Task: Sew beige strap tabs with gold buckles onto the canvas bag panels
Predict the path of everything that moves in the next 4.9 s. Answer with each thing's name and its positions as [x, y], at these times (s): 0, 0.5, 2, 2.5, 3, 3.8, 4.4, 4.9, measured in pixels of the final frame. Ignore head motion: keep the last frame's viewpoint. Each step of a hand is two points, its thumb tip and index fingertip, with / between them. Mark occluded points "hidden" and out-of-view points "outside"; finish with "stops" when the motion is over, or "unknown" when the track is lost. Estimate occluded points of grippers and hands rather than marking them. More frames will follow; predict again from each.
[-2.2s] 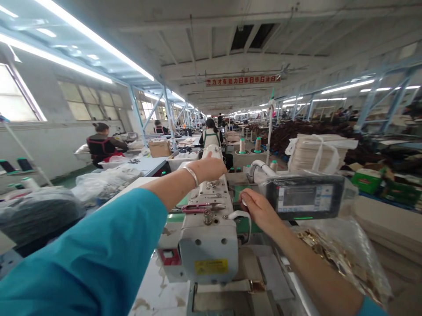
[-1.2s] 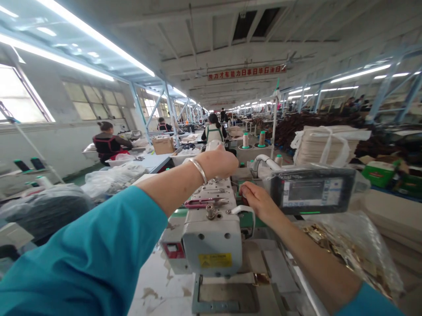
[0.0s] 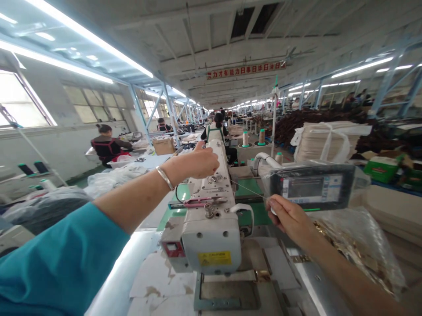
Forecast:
pink-handled thread snips: [199, 203] [199, 203] [199, 203] [199, 203] [199, 203] [199, 203] [193, 203] [200, 165]
bobbin of white thread: [272, 209] [262, 205] [250, 195] [250, 195] [259, 194] [241, 166] [194, 157] [188, 162]
right hand: [268, 200]/[268, 212] [261, 200]/[260, 212] [248, 187]/[248, 199] [246, 187]/[248, 199] [254, 186]/[254, 198] [238, 161]/[237, 160] [197, 207]/[199, 205] [211, 172]/[204, 167]

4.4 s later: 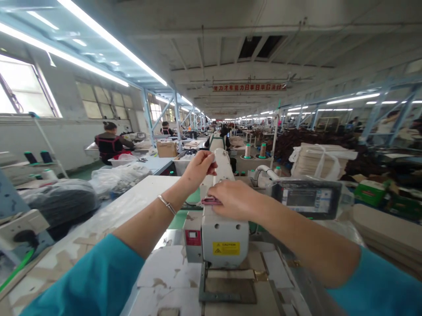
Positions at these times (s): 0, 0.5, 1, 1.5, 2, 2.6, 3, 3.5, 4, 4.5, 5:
pink-handled thread snips: [211, 201] [224, 170] [240, 189] [235, 182] [224, 195] [228, 201] stops
bobbin of white thread: [214, 163] [207, 167] [221, 157] [228, 155] [229, 158] outside outside outside outside hidden hidden
left hand: [214, 156]/[213, 159] [208, 157]/[206, 163] [220, 152]/[219, 156] [226, 151]/[225, 155] [224, 155]/[227, 160] [176, 307]/[178, 313] outside outside outside outside outside
right hand: [216, 203]/[215, 203] [232, 176]/[227, 171] [248, 197]/[242, 197] [235, 185]/[238, 184] [225, 191]/[226, 190] outside outside outside outside outside outside

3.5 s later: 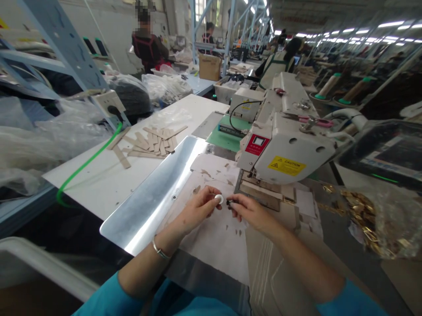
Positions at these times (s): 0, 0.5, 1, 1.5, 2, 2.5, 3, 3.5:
bobbin of white thread: [219, 199] [234, 205] hidden hidden hidden hidden hidden hidden
metal bobbin case: [229, 203] [238, 206] [241, 209] [245, 209] [241, 212] [243, 209] [254, 206] hidden
left hand: [224, 197]/[221, 197] [239, 212]/[233, 207] [241, 211]/[237, 209] [236, 216]/[239, 217] [237, 203]/[238, 206] [226, 202]/[227, 205] [244, 243]/[244, 246] [252, 229]/[267, 225]
right hand: [231, 204]/[225, 202] [236, 208]/[230, 200] [240, 203]/[236, 205] [245, 203]/[243, 202] [240, 210]/[232, 208] [246, 207]/[239, 202] [257, 206]/[249, 200] [252, 218]/[249, 215]

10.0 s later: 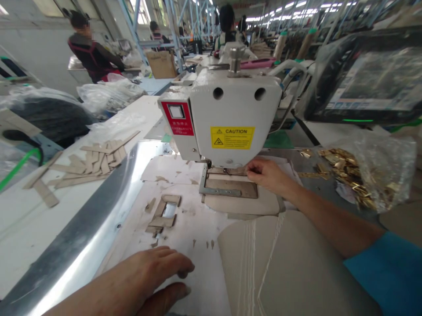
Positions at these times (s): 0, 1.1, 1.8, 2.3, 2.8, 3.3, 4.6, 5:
pink-handled thread snips: [243, 65] [243, 65] [243, 65] [240, 54] [242, 132] [243, 174] stops
left hand: [179, 289]/[192, 271] [236, 198]/[236, 199] [232, 187]/[238, 188] [244, 198]/[247, 189] [245, 201]/[248, 193] [244, 202]/[248, 190] stops
right hand: [249, 173]/[247, 176] [250, 171]/[248, 175] [300, 116]/[292, 123] [233, 26]/[256, 65] unknown

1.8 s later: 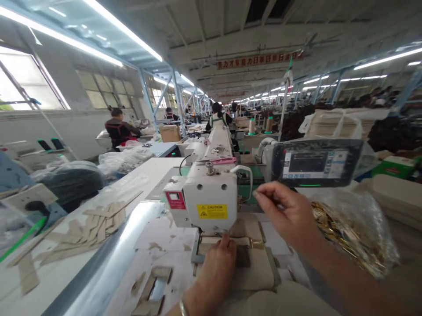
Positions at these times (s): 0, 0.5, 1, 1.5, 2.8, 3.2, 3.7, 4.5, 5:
pink-handled thread snips: [215, 162] [216, 158] [225, 200] [234, 237] [236, 240] stops
left hand: [225, 252]/[233, 253] [237, 267]/[240, 255] [239, 271]/[241, 259] [239, 273]/[241, 256] [240, 273]/[241, 254] [239, 274]/[240, 254] [239, 273]/[240, 258] stops
right hand: [256, 197]/[253, 200] [210, 150]/[227, 161] unknown

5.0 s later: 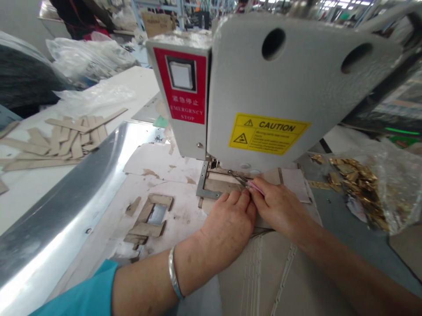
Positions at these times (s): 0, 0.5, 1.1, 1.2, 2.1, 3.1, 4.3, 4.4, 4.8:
pink-handled thread snips: [249, 183] [248, 183] [247, 184] [248, 184] [249, 182] [253, 179] [278, 168] stops
left hand: [251, 212]/[252, 201] [251, 213]/[252, 201] [252, 212]/[251, 203] [252, 212]/[251, 203] [250, 211]/[252, 200] [250, 211]/[253, 201] [269, 192]/[269, 180] [271, 191]/[270, 181] [269, 196]/[270, 187]
right hand: [253, 188]/[250, 191] [253, 189]/[250, 190] [253, 189]/[249, 190] [253, 189]/[249, 190] [252, 186]/[250, 191] [257, 183]/[255, 189] [273, 168]/[271, 174] stops

